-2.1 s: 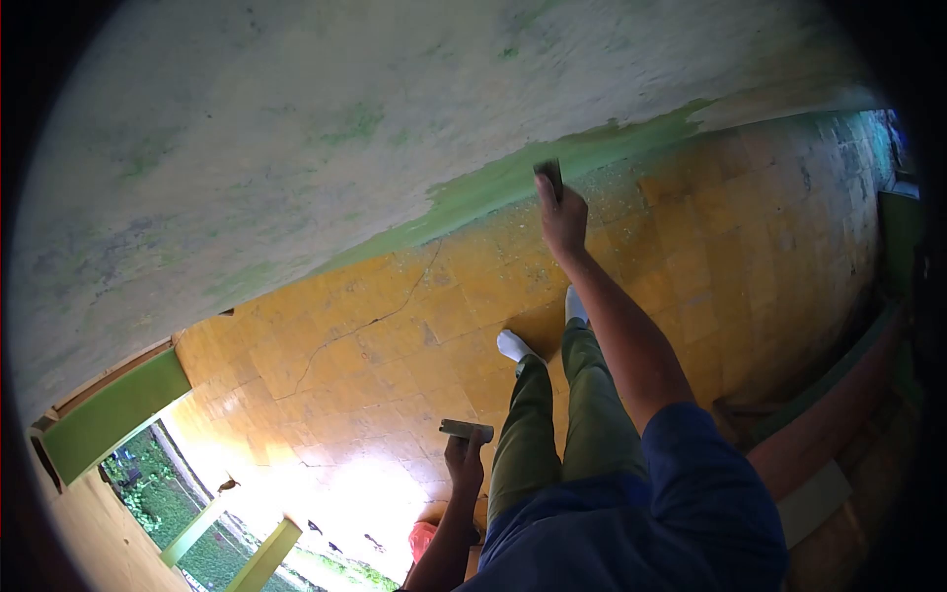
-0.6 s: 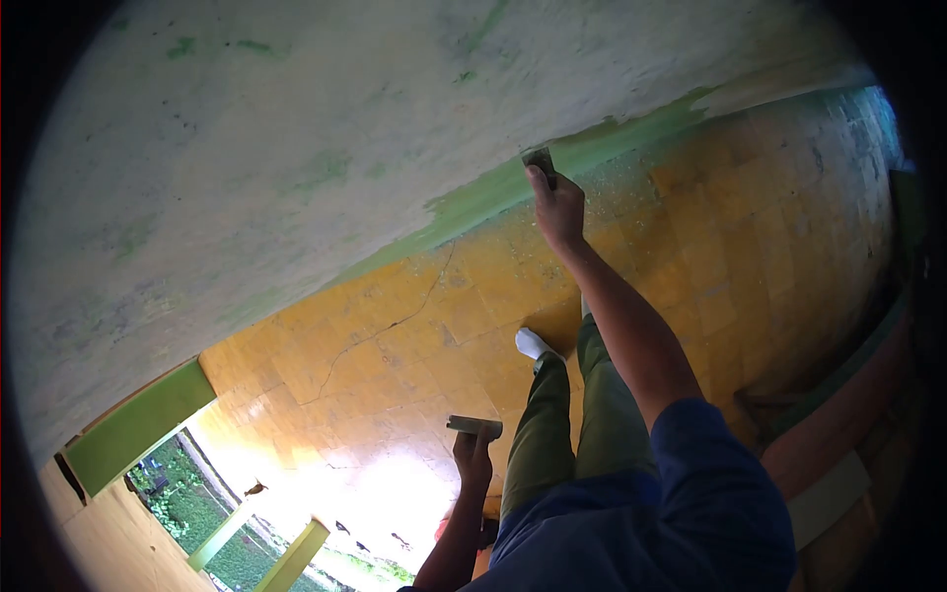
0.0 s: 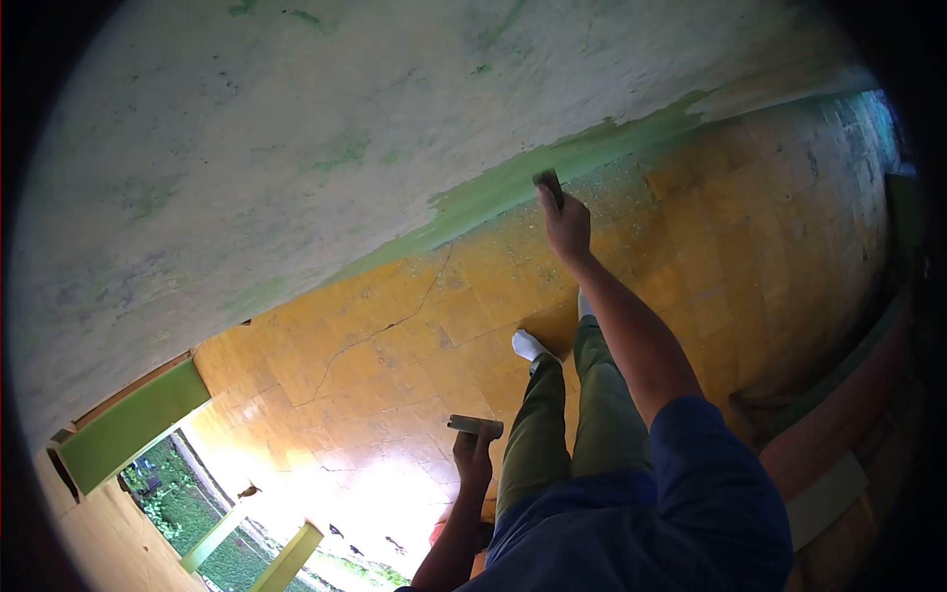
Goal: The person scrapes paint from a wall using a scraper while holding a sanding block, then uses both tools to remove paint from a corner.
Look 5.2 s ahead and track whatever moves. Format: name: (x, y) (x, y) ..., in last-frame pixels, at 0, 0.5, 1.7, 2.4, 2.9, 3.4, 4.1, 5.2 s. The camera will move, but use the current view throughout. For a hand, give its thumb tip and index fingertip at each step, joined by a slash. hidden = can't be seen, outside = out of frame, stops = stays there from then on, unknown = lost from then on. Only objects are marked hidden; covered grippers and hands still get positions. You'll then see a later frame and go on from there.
metal scraper with green handle: (555, 195) (557, 163) (545, 165) (553, 202) (540, 168) (540, 192) (483, 241) (471, 236)
gray sanding block: (475, 426) (478, 425) hidden (464, 435) (464, 436) (467, 437) (459, 444) (449, 443)
right hand: (537, 181)/(545, 199) (544, 167)/(548, 185) (530, 159)/(535, 185) (537, 186)/(549, 206) (525, 170)/(535, 190) (525, 185)/(535, 209) (463, 232)/(471, 229) (453, 232)/(467, 242)

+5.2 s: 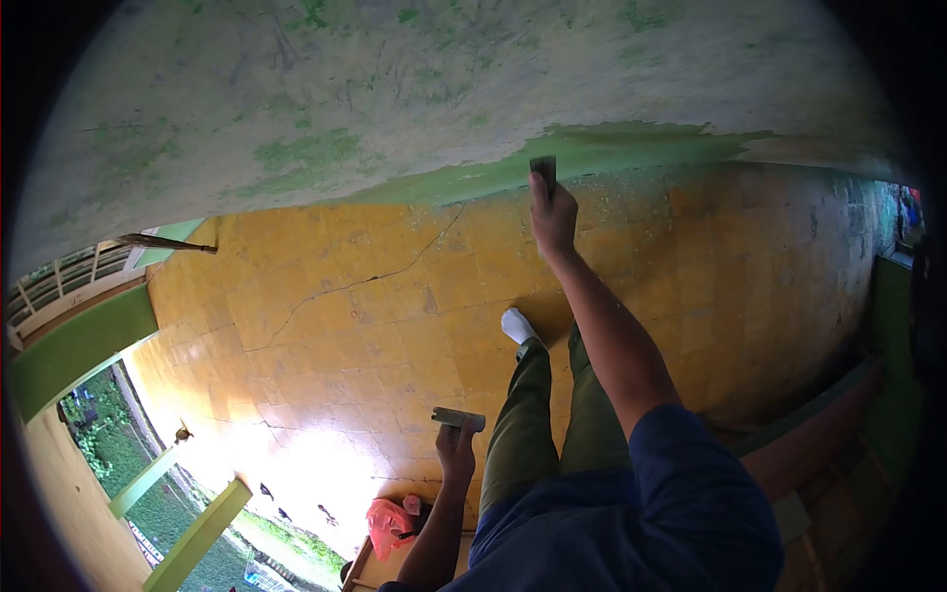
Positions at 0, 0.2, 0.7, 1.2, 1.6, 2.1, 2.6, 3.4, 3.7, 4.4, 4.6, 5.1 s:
metal scraper with green handle: (547, 185) (547, 156) (557, 164) (559, 183) (559, 184) (566, 185) (572, 145) (577, 142) (562, 159) (590, 169) (578, 144) (583, 145)
left hand: (469, 421)/(468, 419) (467, 421)/(467, 420) (467, 422)/(468, 422) (470, 420)/(470, 418) (471, 418)/(472, 417) (474, 416)/(475, 415) (479, 417)/(479, 415) (480, 416)/(479, 415) (485, 414)/(485, 414) stops
right hand: (534, 174)/(536, 192) (532, 153)/(532, 176) (545, 154)/(540, 182) (546, 169)/(547, 192) (546, 170)/(547, 192) (553, 164)/(554, 181) (556, 143)/(556, 157) (562, 138)/(562, 159) (547, 145)/(550, 160) (577, 156)/(575, 181) (570, 141)/(569, 164) (571, 139)/(568, 158)

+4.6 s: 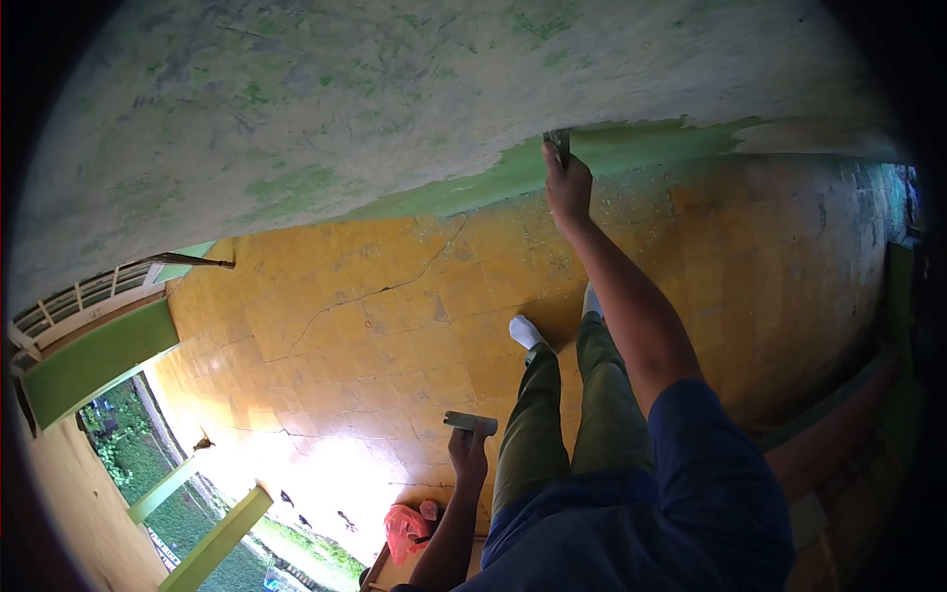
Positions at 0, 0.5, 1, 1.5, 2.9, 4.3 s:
metal scraper with green handle: (561, 157) (564, 157) (582, 179) (573, 184) (585, 164) (583, 168)
left hand: (481, 426)/(481, 424) (483, 422)/(484, 420) (484, 419)/(484, 419) (485, 417)/(485, 416) (490, 410)/(489, 409) (492, 409)/(491, 408)
right hand: (550, 155)/(554, 176) (550, 153)/(552, 171) (568, 166)/(570, 182) (560, 167)/(562, 170) (571, 154)/(570, 169) (567, 150)/(569, 169)

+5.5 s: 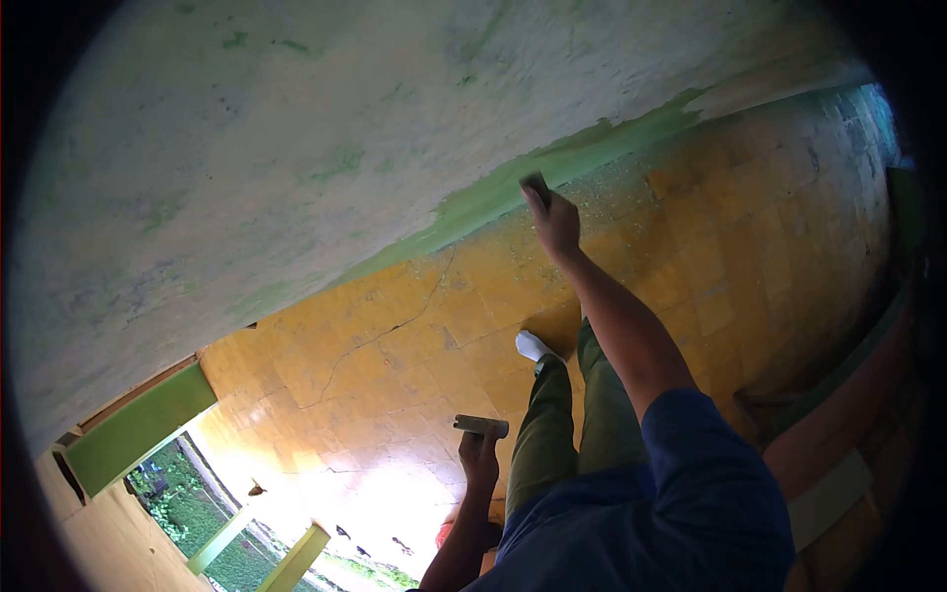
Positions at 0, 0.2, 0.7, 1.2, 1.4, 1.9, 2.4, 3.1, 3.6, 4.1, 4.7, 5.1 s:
metal scraper with green handle: (545, 197) (534, 184) (697, 343) (613, 419) (486, 530) (410, 583) (386, 572) (300, 496) (266, 470) (205, 434) (124, 345) (68, 278)
gray sanding block: (481, 426) (484, 426) (475, 440) (505, 486) (458, 547) (412, 563) (374, 584) (292, 505) (254, 455) (208, 416) (147, 322) (135, 272)
left hand: (492, 427)/(492, 425) (495, 427)/(495, 425) (490, 446)/(485, 445) (515, 507)/(512, 478) (465, 560)/(470, 542) (412, 573)/(420, 558) outside/(374, 574) (291, 511)/(293, 498) (254, 465)/(262, 456) (206, 425)/(211, 414) (145, 330)/(147, 318) (131, 278)/(137, 267)
right hand: (523, 181)/(531, 190) (519, 180)/(522, 187) (688, 357)/(704, 334) (591, 431)/(594, 417) (472, 538)/(473, 518) (406, 588)/(411, 578) (378, 576)/(387, 564) (297, 504)/(304, 493) (265, 476)/(266, 467) (202, 441)/(208, 428) (127, 349)/(121, 338) (71, 286)/(66, 274)

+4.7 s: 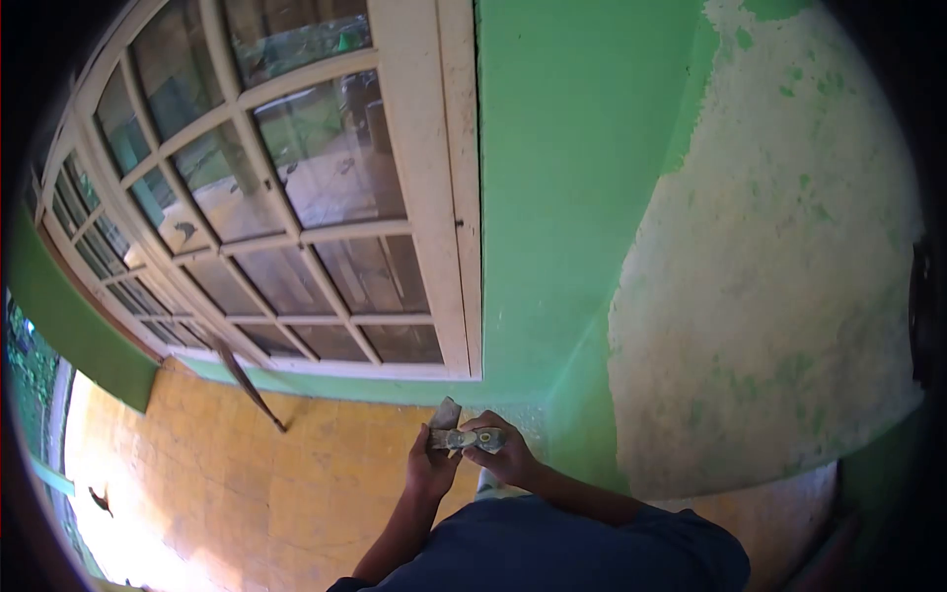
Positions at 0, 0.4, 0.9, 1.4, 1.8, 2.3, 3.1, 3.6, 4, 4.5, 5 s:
metal scraper with green handle: (466, 440) (560, 280) (640, 177) (643, 131) (643, 139) (644, 135) (657, 145) stops
gray sanding block: (442, 423) (459, 350) (504, 247) (519, 221) (518, 220) (519, 224) (522, 231) stops
left hand: (423, 427)/(442, 417) (447, 347)/(455, 344) (493, 250)/(502, 251) (496, 236)/(517, 229) (497, 237)/(520, 226) (497, 241)/(521, 228) (498, 245)/(521, 241) stops
right hand: (469, 450)/(466, 426) (557, 296)/(564, 275) (639, 181)/(662, 180) (634, 161)/(661, 136) (634, 163)/(659, 139) (639, 156)/(663, 137) (653, 186)/(667, 138) (658, 179)/(678, 135) (648, 183)/(671, 139) (658, 200)/(675, 145) (651, 185)/(675, 143)

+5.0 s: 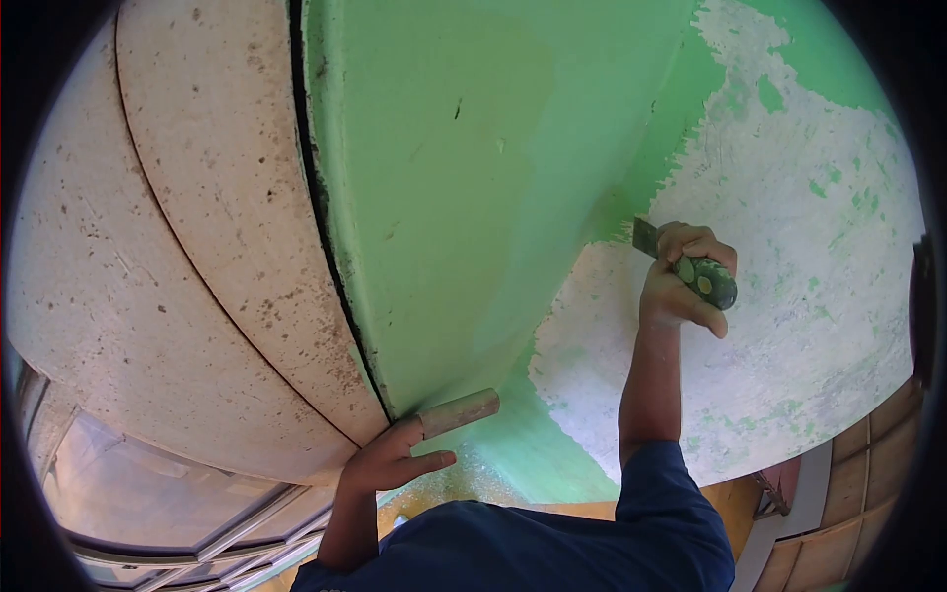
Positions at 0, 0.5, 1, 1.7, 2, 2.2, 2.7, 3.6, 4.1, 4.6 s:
metal scraper with green handle: (684, 263) (684, 278) (681, 292) (668, 260) (662, 264) (678, 281) (685, 300) (660, 282) (681, 313) (671, 310)
right hand: (721, 368)/(698, 251) (711, 385)/(697, 268) (690, 383)/(679, 269) (702, 347)/(684, 255) (677, 284)/(682, 265) (697, 355)/(686, 272) (696, 397)/(690, 281) (664, 318)/(673, 292) (691, 364)/(692, 307) (662, 288)/(673, 298)

